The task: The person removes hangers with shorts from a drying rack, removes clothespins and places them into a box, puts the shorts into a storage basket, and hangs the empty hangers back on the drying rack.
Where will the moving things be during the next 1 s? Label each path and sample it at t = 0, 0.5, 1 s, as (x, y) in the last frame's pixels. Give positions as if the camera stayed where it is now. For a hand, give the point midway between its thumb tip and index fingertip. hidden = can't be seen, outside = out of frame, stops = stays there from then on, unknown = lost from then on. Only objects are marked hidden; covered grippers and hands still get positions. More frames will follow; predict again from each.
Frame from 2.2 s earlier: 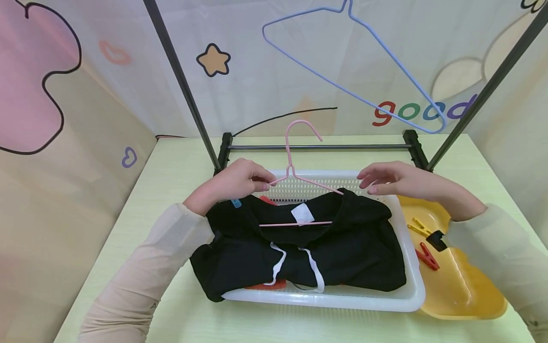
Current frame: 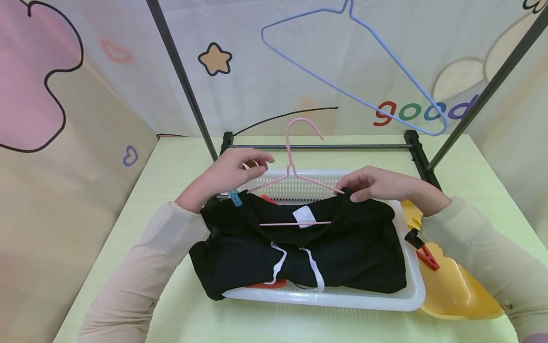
left hand: (272, 167) (247, 154) (235, 165)

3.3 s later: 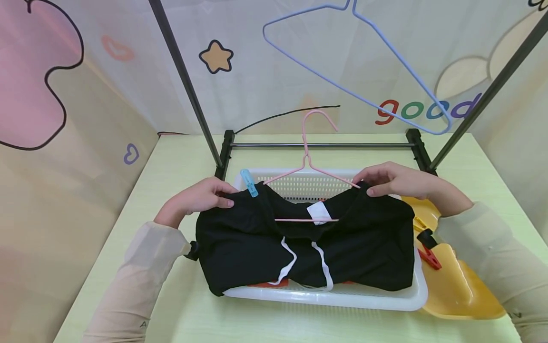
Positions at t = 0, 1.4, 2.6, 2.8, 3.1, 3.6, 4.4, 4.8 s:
right hand: (356, 188) (349, 171) (312, 175) (303, 174) (289, 170) (268, 164) (249, 168) (249, 176)

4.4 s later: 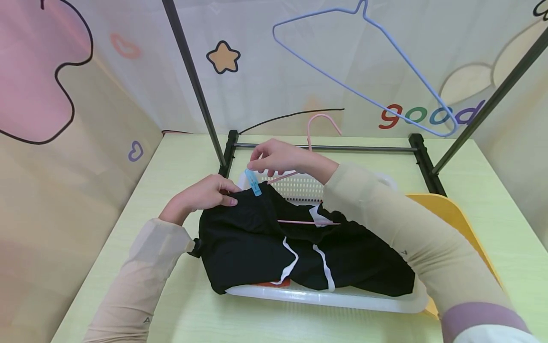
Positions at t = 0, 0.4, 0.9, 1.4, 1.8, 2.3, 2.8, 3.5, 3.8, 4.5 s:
light blue clothespin: (253, 183) (255, 184) (255, 185) (256, 185) (254, 182) (253, 175) (255, 166) (265, 157) (272, 159) (295, 165)
right hand: (254, 167) (254, 175) (253, 174) (254, 173) (253, 170) (255, 164) (259, 155) (269, 148) (274, 148) (296, 154)

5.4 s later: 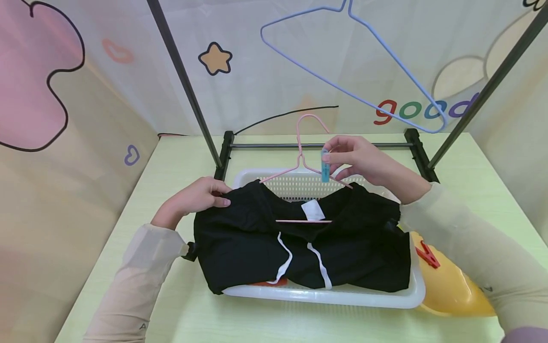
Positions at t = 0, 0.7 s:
light blue clothespin: (325, 168) (358, 165)
right hand: (323, 157) (354, 154)

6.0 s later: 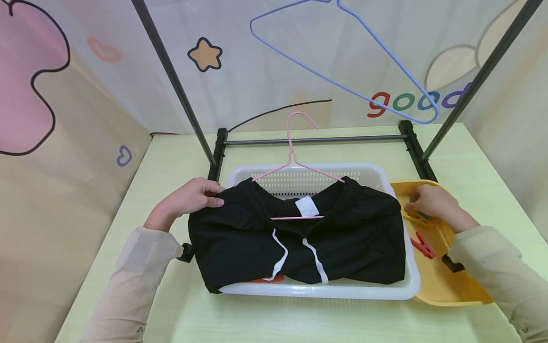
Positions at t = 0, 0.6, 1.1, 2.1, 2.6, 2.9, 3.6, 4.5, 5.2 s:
left hand: (231, 201) (231, 201) (230, 201) (230, 202) (230, 202) (230, 202) (230, 201) (233, 200) (250, 186)
right hand: (401, 203) (401, 205) (402, 205) (399, 181) (388, 173) (377, 174) (355, 177) (351, 187) (351, 188)

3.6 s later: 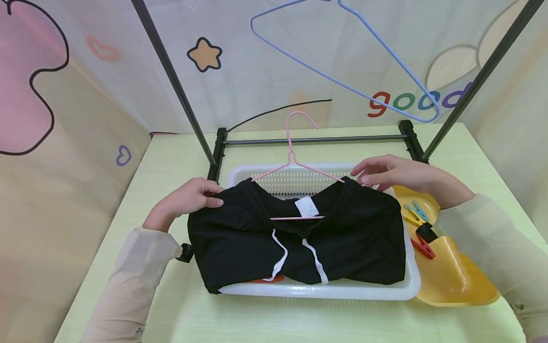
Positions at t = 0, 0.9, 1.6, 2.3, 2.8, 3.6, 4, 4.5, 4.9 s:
pink wire hanger: (292, 164) (293, 165) (292, 164) (289, 166) (286, 168) (287, 173) (286, 176) (281, 176) (279, 174)
left hand: (230, 202) (233, 200) (250, 186) (260, 184) (269, 180) (277, 182) (276, 184) (272, 184) (271, 184)
right hand: (355, 177) (351, 188) (351, 188) (352, 186) (351, 186) (345, 189) (351, 196) (364, 196) (374, 195)

